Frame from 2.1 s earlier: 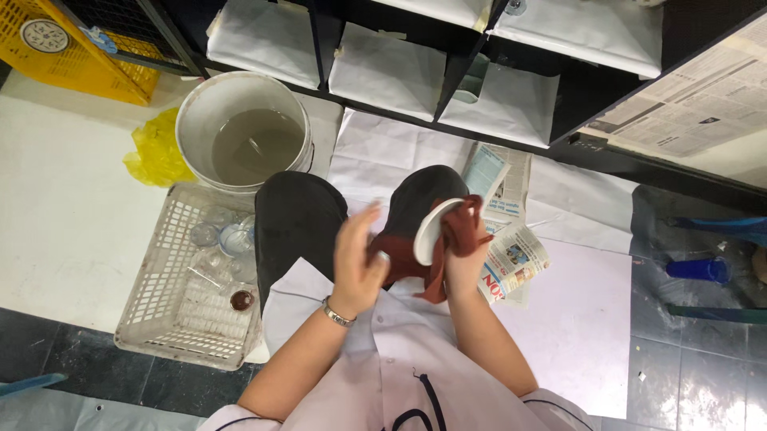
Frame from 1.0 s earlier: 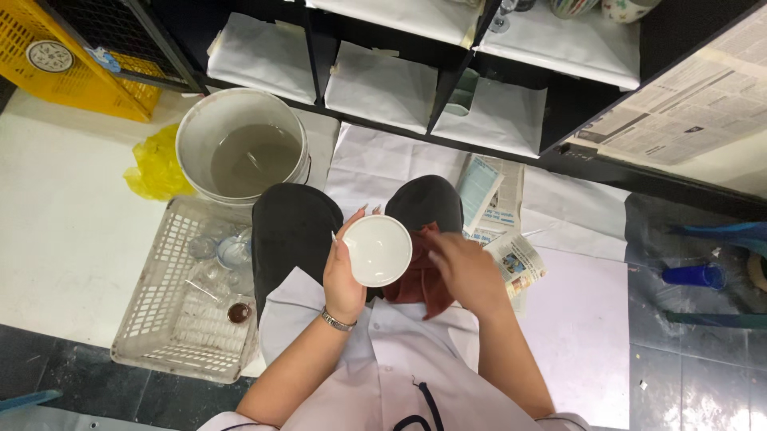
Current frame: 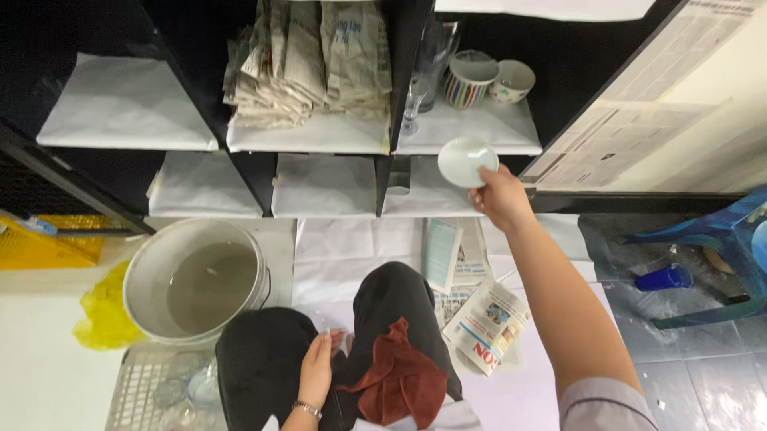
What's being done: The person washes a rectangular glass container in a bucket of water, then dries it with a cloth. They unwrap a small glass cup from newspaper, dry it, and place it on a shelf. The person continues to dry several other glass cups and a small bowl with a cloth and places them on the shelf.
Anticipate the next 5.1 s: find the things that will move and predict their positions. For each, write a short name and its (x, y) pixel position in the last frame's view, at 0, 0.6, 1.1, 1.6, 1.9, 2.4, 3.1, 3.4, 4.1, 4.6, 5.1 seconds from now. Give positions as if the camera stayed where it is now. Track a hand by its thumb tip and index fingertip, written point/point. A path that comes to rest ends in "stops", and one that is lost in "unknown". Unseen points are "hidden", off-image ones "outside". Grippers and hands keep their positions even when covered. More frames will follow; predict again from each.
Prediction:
dark red cloth: (399, 378) (399, 378) (399, 378) (399, 378) (399, 378) (399, 378) (397, 358) (387, 345) (311, 368) (339, 353) (383, 328)
small white bowl: (467, 162) (438, 120) stops
small white dish with dark patterned edge: (475, 65) (475, 65) (475, 65) (474, 76) (487, 64) (352, 311) (302, 383) (316, 381) hidden hidden hidden
left hand: (328, 335)/(341, 332) (336, 338)/(347, 337) (338, 340)/(348, 337) (339, 340)/(348, 337) (331, 333)/(341, 331) (323, 331)/(338, 314) (288, 371)/(306, 328) (315, 368)/(318, 329) (295, 367)/(328, 334) (328, 369)/(354, 347) (320, 364)/(331, 337)
right hand: (480, 170)/(473, 169) (455, 116)/(459, 128) (499, 78)/(479, 111) (488, 93)/(481, 100) (499, 89)/(493, 99) (380, 308)/(378, 322) (396, 370)/(414, 360) (394, 380)/(385, 353) (342, 420)/(322, 349) (372, 371)/(370, 344) (402, 365)/(394, 349)

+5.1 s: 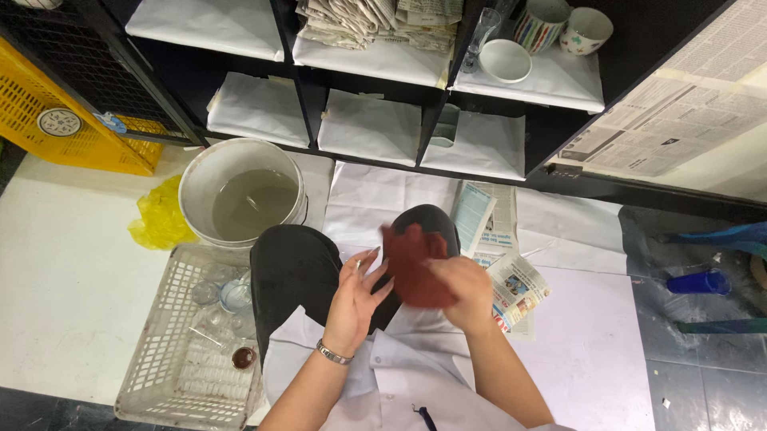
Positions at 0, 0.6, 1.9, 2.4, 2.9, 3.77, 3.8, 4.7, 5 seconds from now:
dark red cloth: (416, 263) (375, 280) (424, 285) (405, 304) (415, 301) (420, 316) stops
small white dish with dark patterned edge: hidden hidden (401, 265) (393, 290) (344, 269) (451, 198) (469, 185) (517, 68) (511, 68)
left hand: (359, 271)/(370, 253) (368, 275)/(370, 257) (370, 274)/(389, 249) (393, 298)/(399, 263) (326, 263)/(351, 243) (361, 258)/(376, 246) (355, 257)/(371, 248) (348, 256)/(358, 255) (349, 256)/(360, 255)
right hand: (434, 284)/(430, 267) (392, 319)/(401, 243) (449, 255)/(440, 244) (420, 268)/(419, 259) (428, 270)/(425, 252) (464, 207)/(462, 210) (479, 195)/(476, 198) (535, 68)/(531, 92) (527, 66)/(539, 90)

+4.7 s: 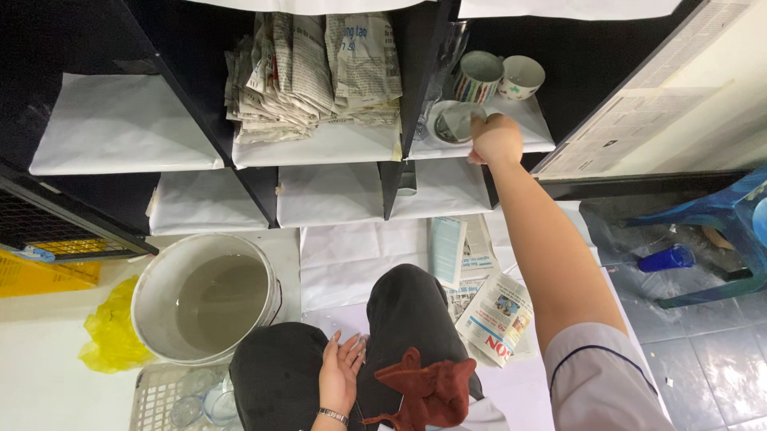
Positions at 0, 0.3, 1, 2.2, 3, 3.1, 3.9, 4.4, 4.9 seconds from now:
dark red cloth: (428, 388) (428, 388) (428, 388) (428, 388) (428, 388) (428, 388) (413, 381) (473, 422) (415, 388)
tall clear glass vase: (447, 57) (447, 57) (453, 64) (561, 58) (321, 368) (271, 320) (113, 275) (141, 285) (310, 319)
left hand: (332, 342)/(341, 332) (332, 341)/(344, 332) (335, 344)/(348, 337) (328, 344)/(341, 333) (232, 404)/(244, 357) (197, 374)/(182, 350) (123, 265)/(56, 259) (101, 283)/(67, 297) (257, 356)/(247, 343)
right hand: (475, 115)/(477, 136) (467, 113)/(484, 131) (445, 60)/(460, 32) (556, 84)/(572, 91) (363, 418)/(374, 375) (345, 392)/(354, 329) (426, 395)/(441, 363) (512, 389)/(446, 414) outside/(411, 428)

